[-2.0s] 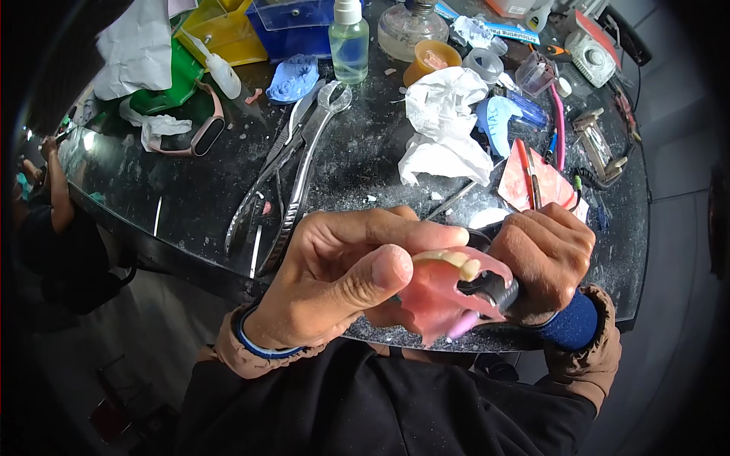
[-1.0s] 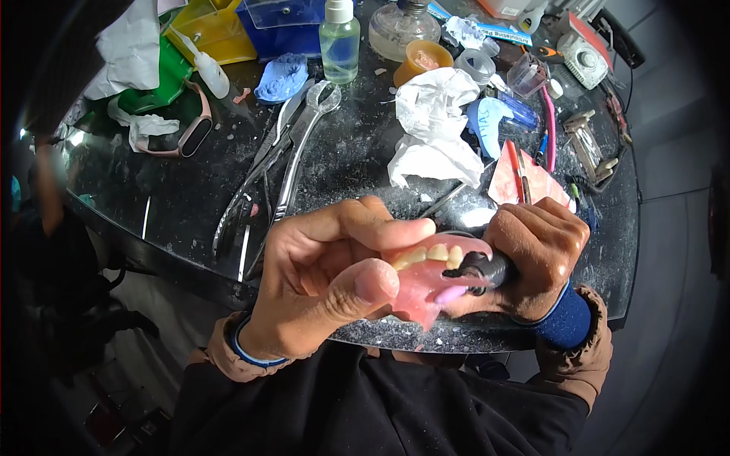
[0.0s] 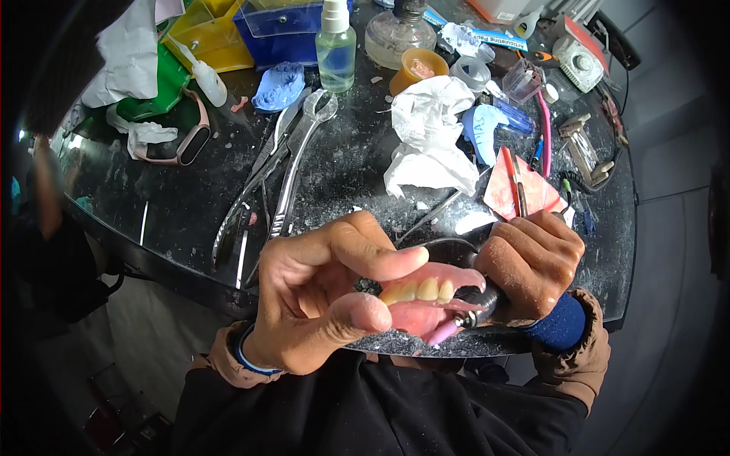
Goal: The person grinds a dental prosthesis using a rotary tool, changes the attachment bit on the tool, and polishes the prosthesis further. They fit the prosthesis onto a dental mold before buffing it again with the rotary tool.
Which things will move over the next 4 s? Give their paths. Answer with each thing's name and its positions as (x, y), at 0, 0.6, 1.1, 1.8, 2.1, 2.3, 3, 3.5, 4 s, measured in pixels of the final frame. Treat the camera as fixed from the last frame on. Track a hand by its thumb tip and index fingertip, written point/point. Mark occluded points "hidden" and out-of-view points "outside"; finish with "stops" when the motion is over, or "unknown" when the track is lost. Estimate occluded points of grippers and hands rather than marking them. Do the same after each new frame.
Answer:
pink partial denture: (424, 298) (427, 322) (423, 330) (419, 308) (421, 303) (419, 299) (424, 286) (407, 278) (416, 275)
rotary tool with pink bit: (484, 301) (486, 303) (477, 307) (470, 300) (473, 296) (475, 282) (482, 284) (515, 305) (510, 330)
left hand: (384, 323)/(414, 260) (369, 340)/(403, 288) (358, 353)/(398, 296) (381, 354)/(384, 281) (385, 347)/(394, 274) (389, 342)/(396, 268) (402, 327)/(410, 267) (356, 256)/(400, 212) (367, 285)/(350, 191)
right hand: (421, 306)/(495, 257) (451, 305)/(494, 263) (439, 317)/(493, 267) (423, 313)/(499, 254) (428, 306)/(498, 249) (429, 290)/(496, 248) (445, 275)/(490, 247) (456, 274)/(481, 237) (460, 276)/(454, 249)

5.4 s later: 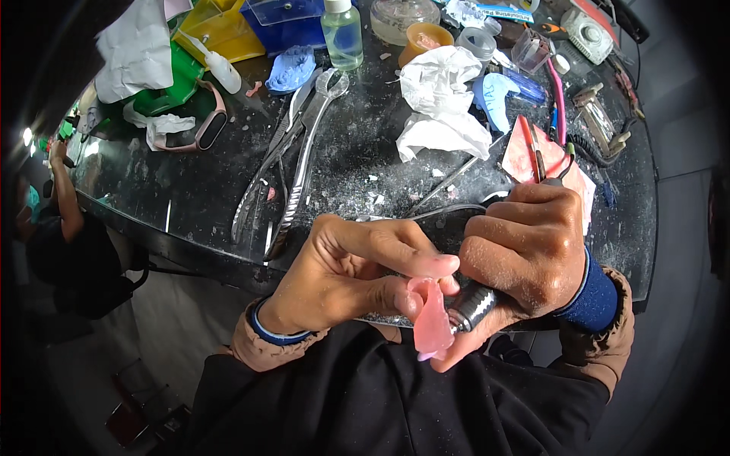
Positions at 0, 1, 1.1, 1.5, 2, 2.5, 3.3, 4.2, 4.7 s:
pink partial denture: (431, 319) (427, 337) (426, 339) (418, 360) (413, 348) (427, 303) (578, 89) (555, 95) (547, 96)
rotary tool with pink bit: (476, 303) (481, 314) (482, 320) (482, 327) (480, 314) (533, 268) (633, 142) (589, 135) (584, 139)
blue dental mold with teeth: (291, 70) (291, 70) (291, 70) (291, 70) (291, 70) (291, 70) (291, 70) (280, 79) (377, 210)
left hand: (418, 312)/(449, 264) (417, 314)/(439, 289) (416, 317)/(437, 294) (408, 328)/(422, 312) (404, 324)/(414, 313) (400, 299)/(407, 271) (260, 101)/(263, 75) (337, 116)/(269, 48) (444, 265)/(392, 161)
right hand: (438, 358)/(493, 266) (492, 297)/(492, 262) (497, 300)/(495, 268) (486, 303)/(495, 273) (434, 337)/(496, 269) (463, 327)/(499, 243) (587, 103)/(586, 86) (573, 112)/(581, 93) (563, 110)/(572, 90)

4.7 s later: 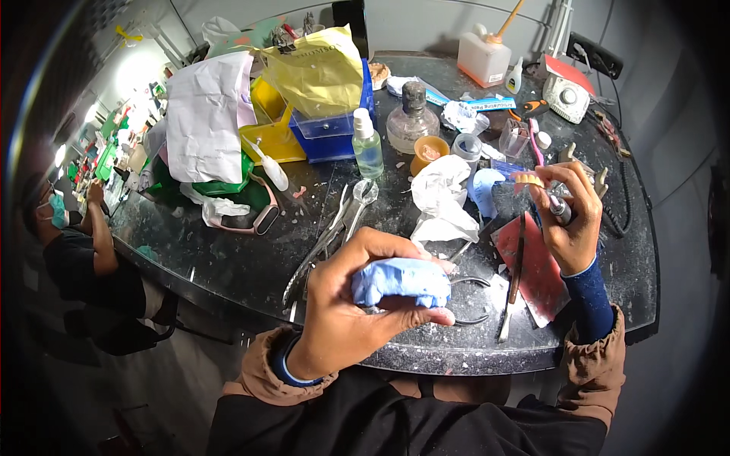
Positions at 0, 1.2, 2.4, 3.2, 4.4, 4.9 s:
pink partial denture: (525, 179) (506, 272) (499, 287) (500, 284) (524, 301) (532, 296)
rotary tool with pink bit: (558, 206) (568, 294) (566, 293) (569, 290) (567, 287) (574, 287)
blue dental mold with teeth: (400, 284) (480, 273) (499, 267) (499, 265) (489, 288) (492, 290)
left hand: (445, 317)/(408, 255) (507, 306)/(498, 250) (498, 294)/(479, 263) (495, 304)/(484, 241) (505, 319)/(488, 256) (510, 332)/(488, 249)
right hand: (539, 187)/(543, 169) (511, 284)/(519, 239) (495, 317)/(510, 243) (499, 327)/(519, 249) (522, 341)/(511, 245) (523, 330)/(513, 250)

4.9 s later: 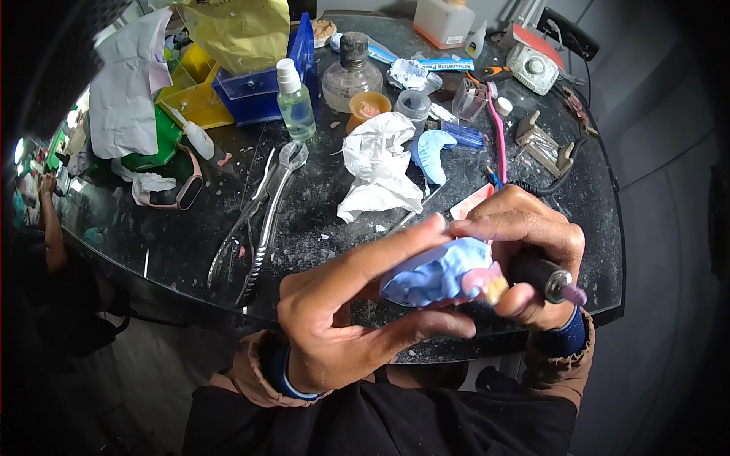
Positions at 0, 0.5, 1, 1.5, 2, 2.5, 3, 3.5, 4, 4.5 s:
pink partial denture: (486, 285) (502, 273) (496, 275) (427, 247) (427, 283) (423, 283) (409, 262) (409, 267) (418, 271) (417, 245)
rotary tool with pink bit: (542, 276) (551, 269) (548, 270) (538, 277) (539, 284) (535, 287) (529, 273) (524, 280) (521, 288) (527, 284)
blue dental mold with teeth: (433, 274) (444, 266) (440, 262) (431, 246) (431, 254) (431, 254) (430, 274) (432, 271) (430, 271) (426, 260)
left hand: (457, 330)/(428, 222) (447, 303)/(427, 223) (434, 296)/(419, 221) (376, 258)/(409, 211) (387, 288)/(407, 224) (379, 283)/(403, 232) (353, 238)/(409, 233) (355, 250)/(409, 224) (390, 266)/(403, 250) (376, 259)/(398, 214)
right hand: (474, 328)/(460, 224) (518, 297)/(471, 214) (473, 326)/(469, 217) (453, 286)/(460, 209) (437, 333)/(456, 219) (433, 314)/(453, 223) (452, 309)/(463, 211) (434, 322)/(457, 213) (430, 299)/(451, 226) (434, 284)/(464, 216)

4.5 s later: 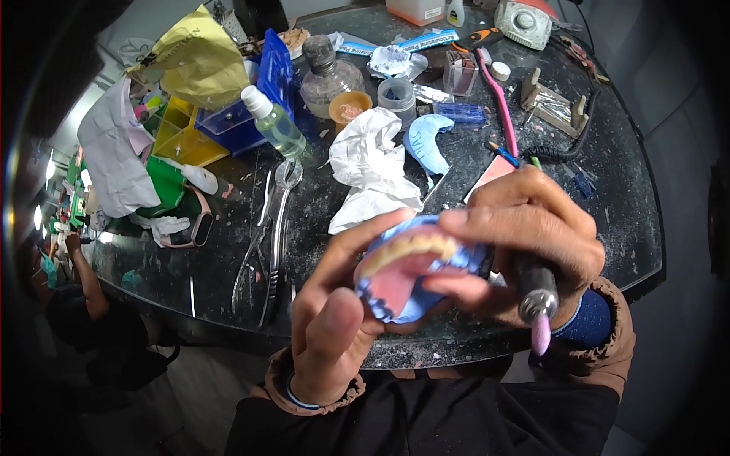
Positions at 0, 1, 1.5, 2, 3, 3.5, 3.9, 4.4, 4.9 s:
pink partial denture: (401, 260) (438, 241) (449, 242) (408, 277) (429, 313) (427, 318) (425, 321) (416, 345) (407, 338)
rotary tool with pink bit: (536, 288) (522, 277) (535, 280) (503, 325) (483, 291) (480, 295) (481, 301) (485, 313) (468, 320)
blue dental mold with teeth: (415, 274) (415, 277) (356, 238) (298, 239) stops
left hand: (336, 294)/(389, 220) (405, 304)/(402, 198) (314, 242)/(337, 192) (299, 260)/(280, 218) (404, 328)/(398, 239) (406, 334)/(402, 245) (420, 337)/(415, 259) (400, 356)/(421, 286) (406, 341)/(427, 282)
right hand: (430, 297)/(449, 220) (430, 288)/(443, 185) (439, 280)/(453, 179) (439, 279)/(411, 240) (448, 380)/(484, 275) (446, 378)/(487, 279) (449, 373)/(487, 279) (444, 385)/(498, 288) (439, 380)/(491, 289)

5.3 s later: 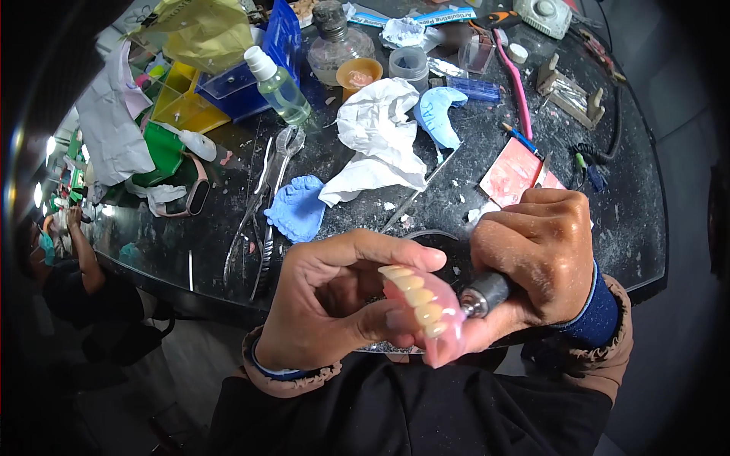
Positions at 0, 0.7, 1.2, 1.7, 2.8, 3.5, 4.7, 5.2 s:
pink partial denture: (425, 310) (426, 305) (420, 310) (432, 317) (383, 288) (386, 268) (387, 274) (393, 278)
rotary tool with pink bit: (486, 293) (492, 283) (491, 289) (496, 294) (497, 271) (466, 273) (470, 272) (469, 281)
left hand: (404, 332)/(423, 252) (401, 334)/(414, 264) (402, 337)/(411, 267) (420, 341)/(411, 273) (381, 308)/(382, 251) (379, 289)/(382, 242) (374, 289)/(367, 237) (372, 294)/(370, 238)
right hand: (446, 356)/(507, 267) (441, 354)/(490, 260) (444, 354)/(484, 261) (446, 362)/(482, 266) (458, 354)/(511, 255) (421, 300)/(492, 242) (428, 303)/(491, 243) (428, 308)/(491, 250)

